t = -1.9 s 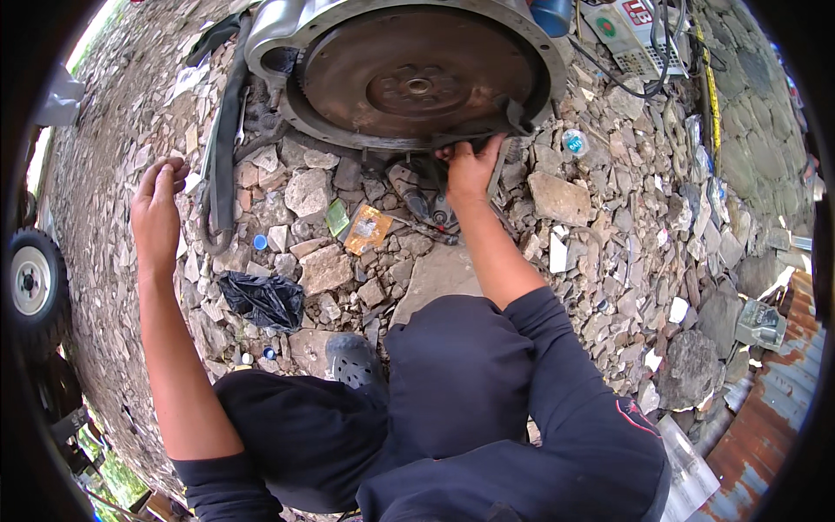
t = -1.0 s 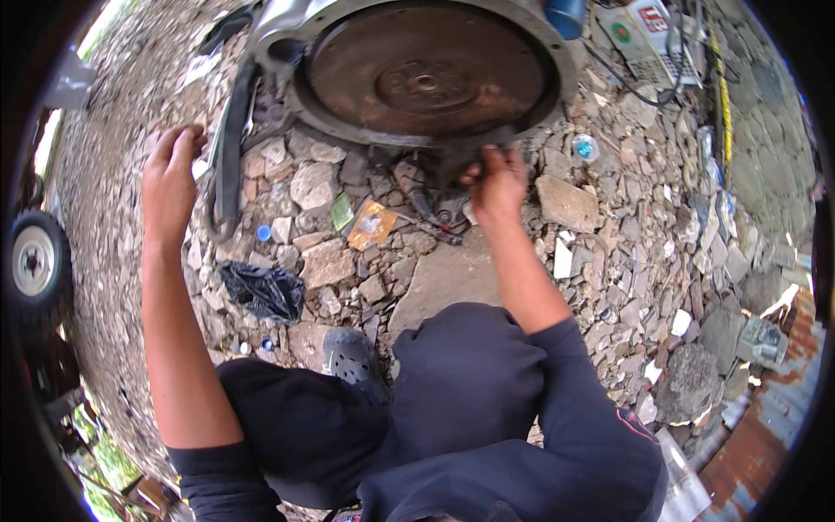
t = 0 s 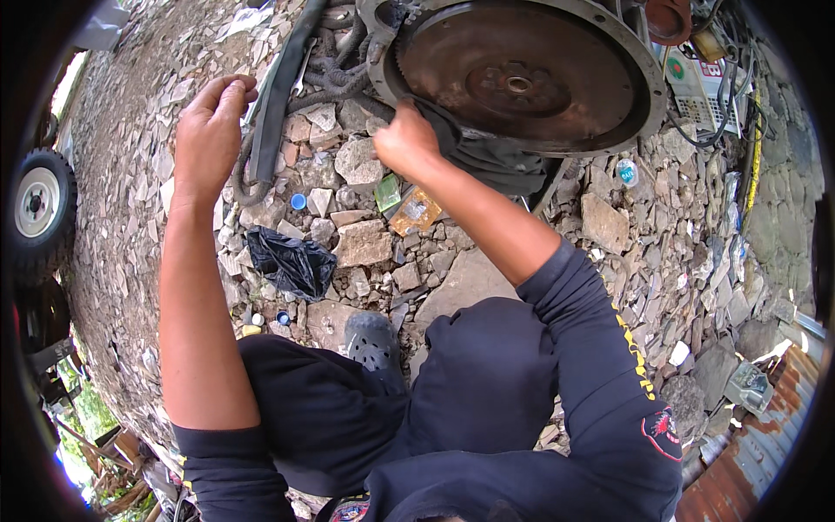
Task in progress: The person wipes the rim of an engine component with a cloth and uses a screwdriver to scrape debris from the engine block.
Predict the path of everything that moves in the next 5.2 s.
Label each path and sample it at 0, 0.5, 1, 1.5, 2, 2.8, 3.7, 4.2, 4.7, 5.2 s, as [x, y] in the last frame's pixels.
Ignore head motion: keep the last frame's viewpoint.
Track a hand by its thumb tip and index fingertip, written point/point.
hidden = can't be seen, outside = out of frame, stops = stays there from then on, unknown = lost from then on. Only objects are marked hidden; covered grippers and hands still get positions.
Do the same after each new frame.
dark green cloth rag: [480, 154] [428, 124] [448, 108] [430, 120] [445, 119] [453, 83] [484, 118] [490, 115] [452, 152] [382, 134]
left hand: [237, 82]/[251, 79] [253, 72]/[265, 70] [324, 80]/[327, 66] [409, 96]/[410, 83] [390, 89]/[388, 76] [230, 147]/[236, 134] [231, 121]/[230, 112] [264, 113]/[268, 101] [477, 193]/[443, 139] [325, 88]/[319, 88]
right hand: [390, 132]/[407, 105] [421, 39]/[410, 28] [471, 89]/[457, 69] [440, 173]/[443, 156] [513, 137]/[500, 130] [457, 104]/[414, 72] [516, 107]/[470, 89] [522, 117]/[488, 93] [512, 129]/[479, 70] [548, 184]/[530, 164]

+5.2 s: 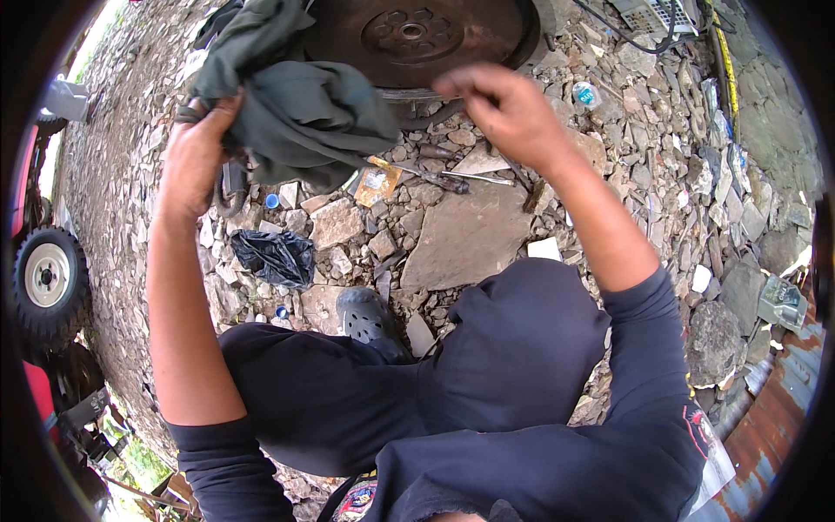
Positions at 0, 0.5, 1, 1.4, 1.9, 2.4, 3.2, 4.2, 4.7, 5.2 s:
dark green cloth rag: [298, 107] [265, 143] [305, 130] [330, 168] [346, 204] [385, 206] [662, 220] [612, 292] [611, 287] [588, 265]
silver metal screwdriver: [476, 177] [468, 174] [532, 150] [655, 158] outside outside outside outside outside [603, 3]
left hand: [236, 86]/[242, 89] [213, 116]/[223, 120] [298, 160]/[280, 165] [288, 184]/[285, 202] [343, 267]/[345, 279] [432, 261]/[436, 281] [696, 254]/[679, 262] [621, 382]/[608, 375] [613, 376]/[591, 373] [580, 371]/[558, 371]
right hand: [465, 104]/[442, 92] [479, 182]/[478, 168] [523, 155]/[527, 150] [646, 157]/[634, 157] [591, 2]/[577, 7] outside outside outside [550, 2]/outside [556, 3]/[537, 2]

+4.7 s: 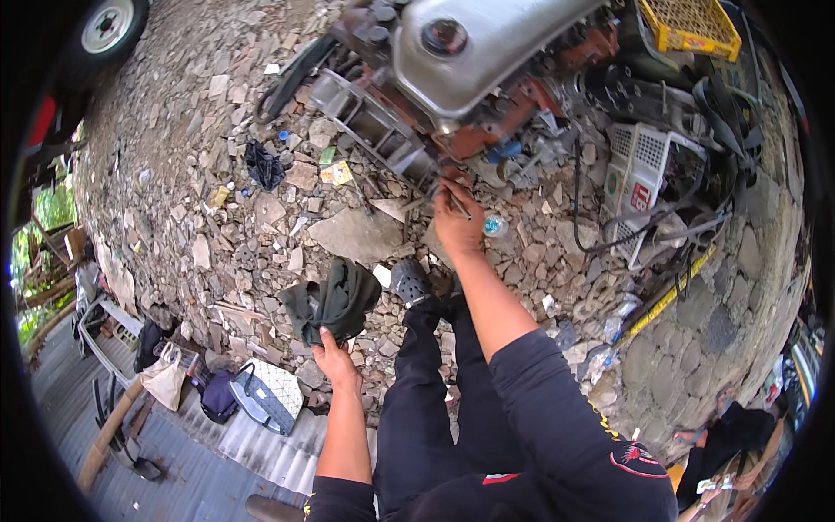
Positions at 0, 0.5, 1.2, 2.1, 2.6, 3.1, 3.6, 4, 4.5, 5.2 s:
dark green cloth rag: [331, 301] [330, 289] [329, 281] [355, 256] [379, 223] [390, 214] stops
silver metal screwdriver: [454, 200] [451, 213] [455, 209] [463, 207] [462, 206] [461, 198] [461, 182] [447, 170] [457, 174] [445, 172]
left hand: [319, 330]/[322, 328] [312, 318]/[312, 316] [312, 308]/[315, 309] [328, 277]/[323, 277] [346, 231]/[344, 236] [351, 215]/[327, 211] [345, 239]/[326, 233] [362, 223]/[344, 216] [371, 206]/[354, 198] [396, 185]/[382, 188]
right hand: [428, 192]/[425, 182] [433, 194]/[430, 185] [437, 197]/[434, 187] [446, 201]/[443, 191] [452, 194]/[448, 187] [450, 186]/[446, 178] [443, 172]/[441, 162] [435, 163]/[432, 156] [444, 167]/[443, 162] [433, 167]/[434, 160]

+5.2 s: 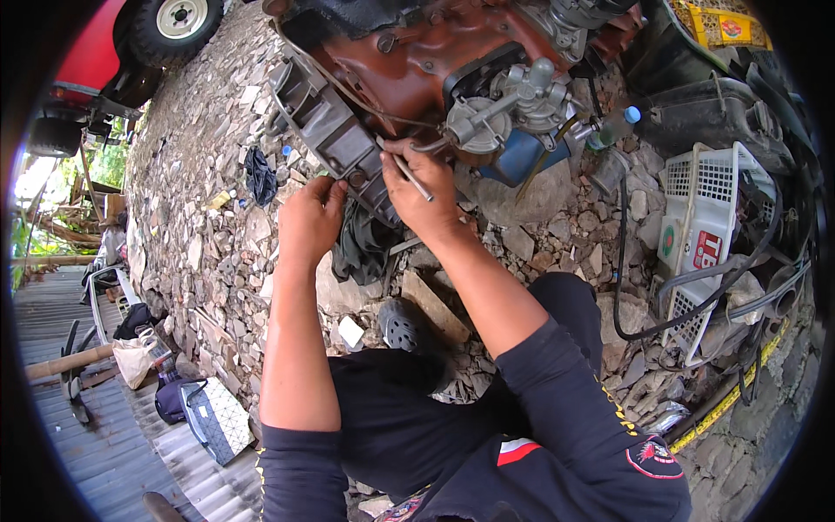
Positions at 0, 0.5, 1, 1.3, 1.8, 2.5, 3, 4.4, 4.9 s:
silver metal screwdriver: [406, 171] [420, 173] [381, 169] [379, 167] [388, 161] [379, 158] [377, 159] [400, 173] [418, 172]
right hand: [387, 160]/[390, 151] [397, 157]/[396, 147] [366, 146]/[373, 143] [366, 144]/[372, 141] [372, 134]/[377, 142] [361, 141]/[364, 136] [364, 152]/[369, 139] [390, 171]/[389, 154] [400, 163]/[399, 152]

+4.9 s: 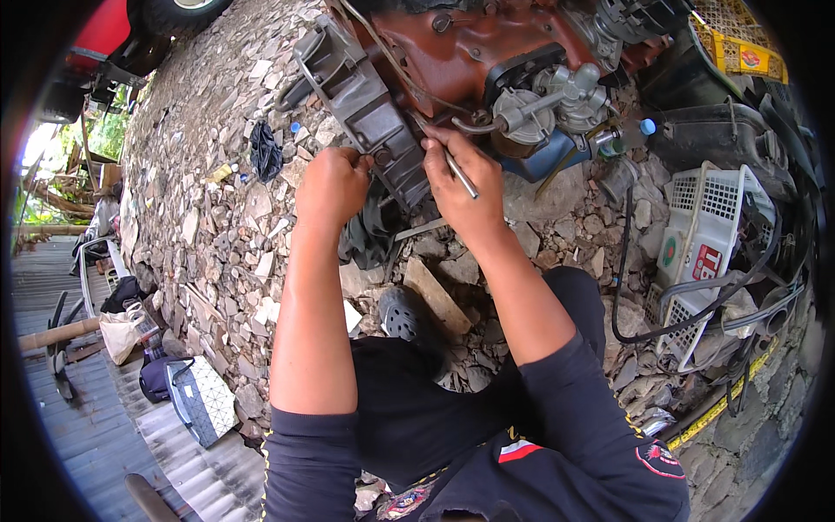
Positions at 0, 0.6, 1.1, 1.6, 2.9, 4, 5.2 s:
silver metal screwdriver: [447, 158] [442, 175] [459, 157] [441, 224] [460, 183] [446, 191] [456, 168]
left hand: [368, 162]/[360, 168] [363, 167]/[366, 168] [347, 153]/[349, 145] [351, 163]/[358, 148] [344, 167]/[358, 146] [337, 172]/[360, 146] [335, 172]/[354, 144]
right hand: [431, 147]/[430, 136] [425, 168]/[419, 158] [432, 152]/[428, 154] [418, 216]/[405, 198] [419, 175]/[419, 174] [404, 181]/[405, 171] [414, 153]/[416, 148]

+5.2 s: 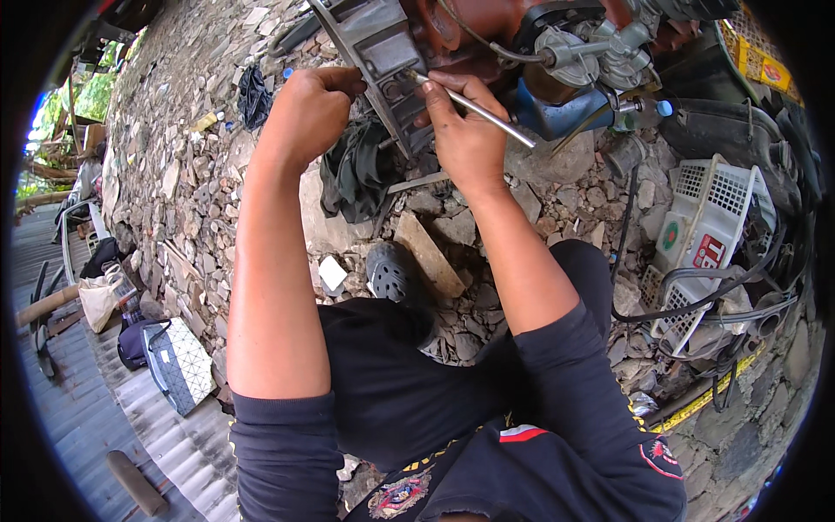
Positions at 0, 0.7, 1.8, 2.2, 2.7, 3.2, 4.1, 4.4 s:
silver metal screwdriver: [474, 108] [471, 104] [503, 135] [468, 144] [476, 143] [501, 137] [507, 123] [477, 125]
left hand: [334, 101]/[358, 75] [332, 102]/[357, 77] [331, 103]/[357, 78] [331, 104]/[358, 77] [332, 106]/[354, 77] [329, 99]/[352, 77] [365, 73]/[349, 78] [365, 68]/[347, 78]
right hand: [427, 87]/[430, 83] [424, 82]/[422, 80] [453, 115]/[456, 110] [447, 117]/[446, 111] [437, 129]/[435, 128] [454, 122]/[451, 122] [496, 88]/[481, 77] [456, 92]/[449, 84]

